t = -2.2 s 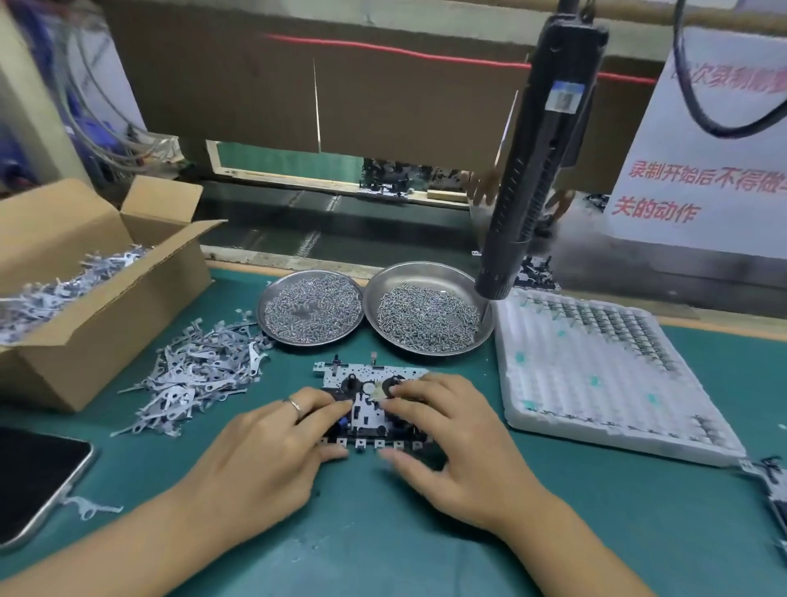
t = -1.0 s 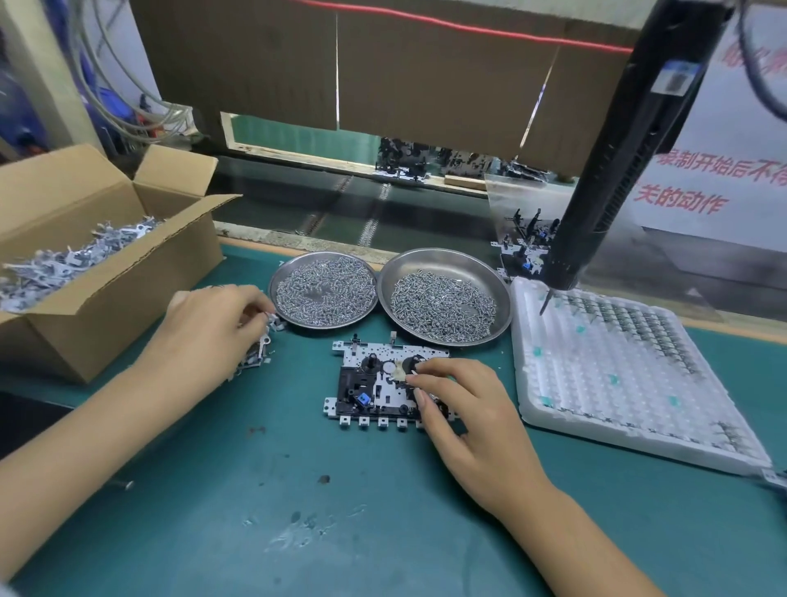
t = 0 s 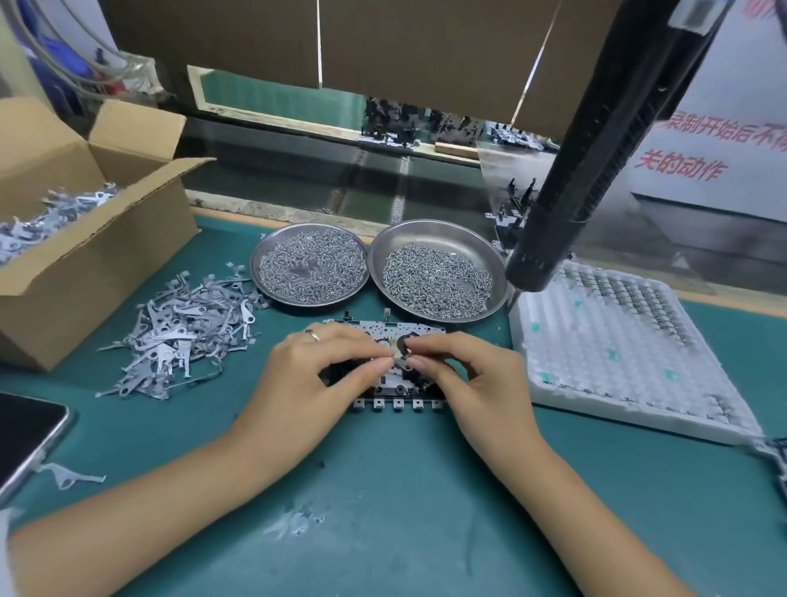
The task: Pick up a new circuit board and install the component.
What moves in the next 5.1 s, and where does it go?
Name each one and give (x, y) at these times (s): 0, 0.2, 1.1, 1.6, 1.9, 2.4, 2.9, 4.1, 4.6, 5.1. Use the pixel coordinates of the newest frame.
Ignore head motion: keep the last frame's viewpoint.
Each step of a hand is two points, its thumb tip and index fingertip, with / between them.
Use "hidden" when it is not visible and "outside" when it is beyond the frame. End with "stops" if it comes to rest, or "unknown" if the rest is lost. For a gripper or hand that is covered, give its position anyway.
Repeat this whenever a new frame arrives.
small grey metal lever: (396, 353) (393, 360) (389, 375) (391, 375) (389, 376) (388, 375) (388, 375) hidden hidden hidden
left hand: (394, 369)/(400, 355) (392, 370)/(399, 364) (391, 372)/(390, 373) (385, 373)/(383, 374) (379, 360)/(381, 346) (282, 322)/(264, 319) (274, 313)/(253, 325) (446, 347)/(428, 303) (451, 346)/(425, 287) (438, 348)/(428, 319)
right hand: (410, 360)/(401, 342) (406, 364)/(398, 348) (400, 384)/(399, 377) (423, 355)/(414, 361) (430, 348)/(421, 354) (427, 350)/(418, 356) (470, 316)/(459, 313) (445, 319)/(458, 296) (427, 336)/(438, 313) (419, 350)/(428, 318)

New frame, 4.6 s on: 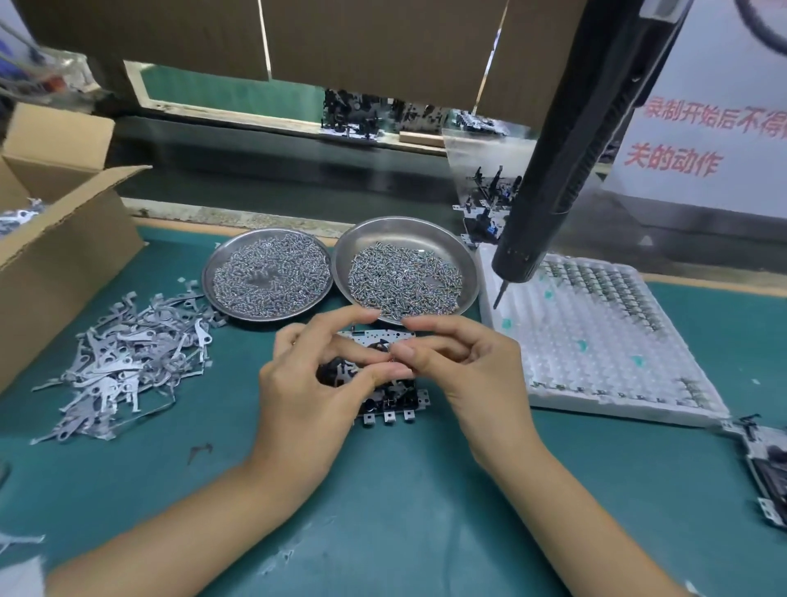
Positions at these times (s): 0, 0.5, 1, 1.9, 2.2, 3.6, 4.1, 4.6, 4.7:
small silver and green component: hidden hidden hidden (653, 320) hidden (380, 373) (359, 382) (347, 399) (346, 400)
left hand: (416, 359)/(383, 300) (402, 362)/(390, 332) (387, 353)/(390, 337) (383, 349)/(387, 315) (395, 354)/(400, 328) (388, 369)/(379, 325) (377, 388)/(372, 336) (333, 346)/(341, 350) (336, 359)/(346, 359)
right hand: (392, 347)/(402, 323) (385, 361)/(391, 328) (474, 321)/(473, 308) (688, 328)/(653, 311) (483, 389)/(487, 386) (385, 376)/(375, 356) (366, 386)/(358, 371) (354, 402)/(348, 395) (354, 403)/(348, 396)

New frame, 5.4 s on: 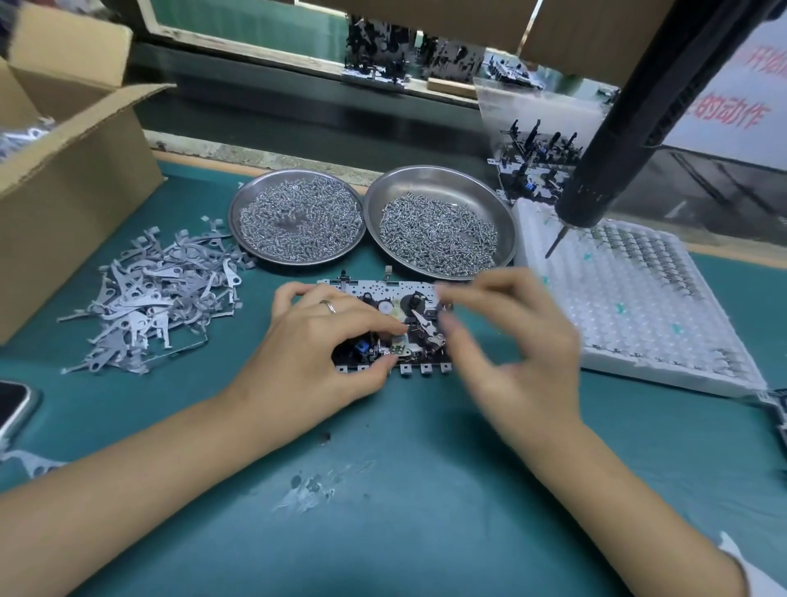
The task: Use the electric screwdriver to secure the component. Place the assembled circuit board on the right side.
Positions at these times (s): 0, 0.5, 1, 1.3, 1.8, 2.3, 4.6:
black and silver circuit board mechanism: (391, 326) (391, 326) (384, 329) (386, 330) (385, 329) (384, 330) (780, 422)
black electric screwdriver: (664, 71) (639, 5) (558, 102) (548, 113) (538, 120) (537, 123) (699, 8)
left hand: (401, 361)/(409, 330) (410, 363)/(419, 332) (401, 363)/(411, 331) (401, 362)/(408, 338) (396, 361)/(403, 337) (396, 362)/(400, 339) (582, 412)/(587, 395)
right hand: (448, 308)/(443, 280) (542, 70)/outside (437, 184)/(491, 149) (424, 188)/(482, 159) (422, 190)/(477, 167) (421, 195)/(474, 171) outside

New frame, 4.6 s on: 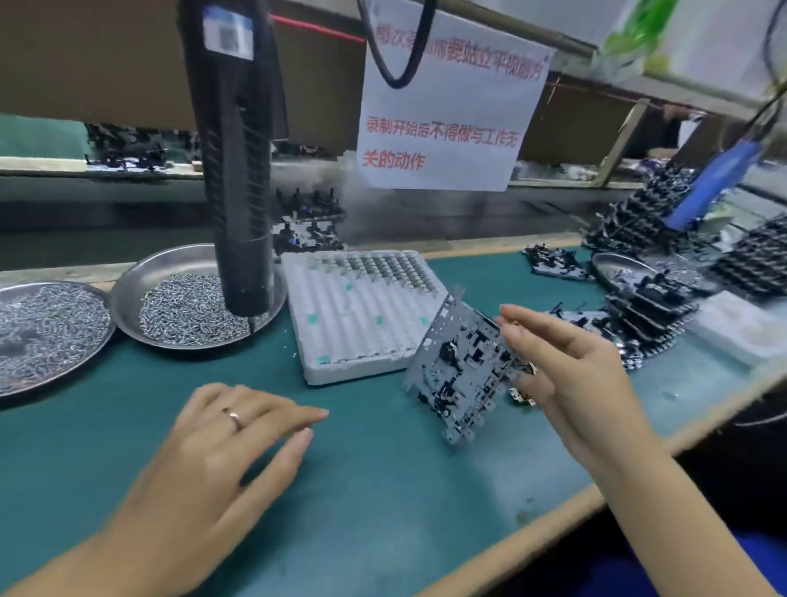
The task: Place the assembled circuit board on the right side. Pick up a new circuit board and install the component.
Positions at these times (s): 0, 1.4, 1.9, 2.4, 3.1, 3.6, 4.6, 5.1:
black and silver circuit board mechanism: (467, 366) (584, 314) (584, 314) (584, 314) hidden hidden hidden hidden
black and silver circuit board mechanism: (305, 236) (305, 236) (280, 214) (262, 197) (112, 372) (110, 429) (96, 425) (110, 432)
left hand: (301, 424)/(323, 406) (222, 277)/(229, 258) unknown
right hand: (504, 335)/(494, 317) (272, 328)/(255, 303) (277, 329)/(260, 281) (279, 326)/(267, 285) (191, 406)/(177, 357) (176, 458)/(147, 428) stops

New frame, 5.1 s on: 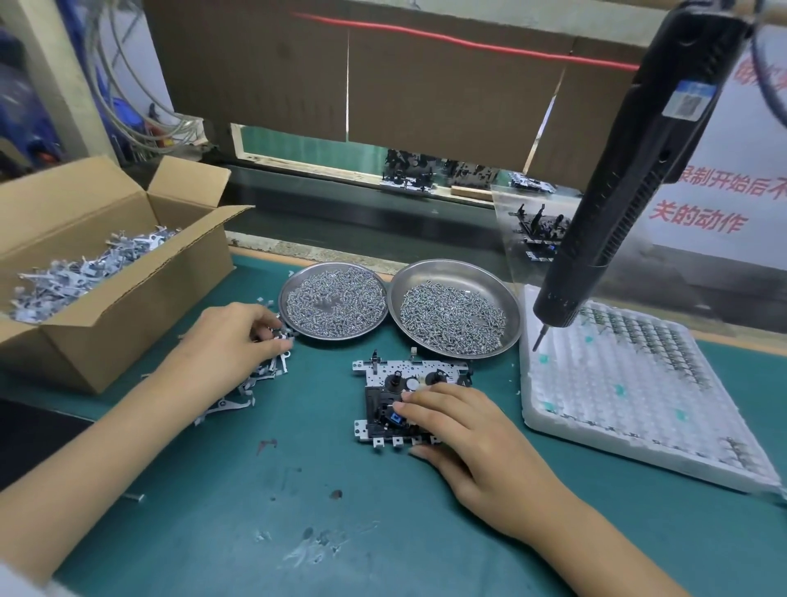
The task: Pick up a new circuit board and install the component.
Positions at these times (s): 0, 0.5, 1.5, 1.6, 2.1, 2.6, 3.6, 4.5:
small grey metal lever: hidden (275, 347) (425, 413) (427, 410) (422, 392) (421, 403) (423, 411) (427, 418)
left hand: (293, 338)/(282, 327) (304, 367)/(286, 319) (421, 415)/(435, 394) (423, 418)/(444, 404) (425, 402)/(432, 382) (420, 408)/(420, 382) (417, 415)/(426, 383) (426, 418)/(433, 381)
right hand: (413, 441)/(397, 404) (414, 441)/(396, 403) (433, 408)/(421, 397) (436, 412)/(426, 398) (433, 402)/(424, 382) (437, 404)/(424, 391) (438, 423)/(430, 409) (454, 385)/(451, 378)

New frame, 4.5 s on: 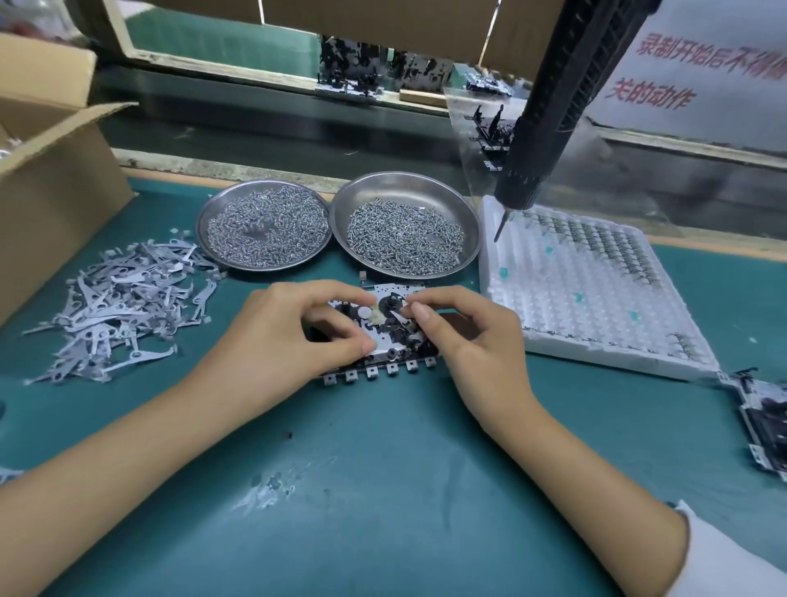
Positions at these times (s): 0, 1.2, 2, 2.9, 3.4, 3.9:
left hand: (381, 345)/(385, 304) (279, 231)/(282, 218) (338, 244)/(347, 230) (384, 283)/(376, 262) (380, 277)/(372, 256) (384, 280)/(383, 252)
right hand: (410, 307)/(405, 299) (417, 226)/(404, 207) (427, 230)/(420, 233) (387, 264)/(377, 272) stops

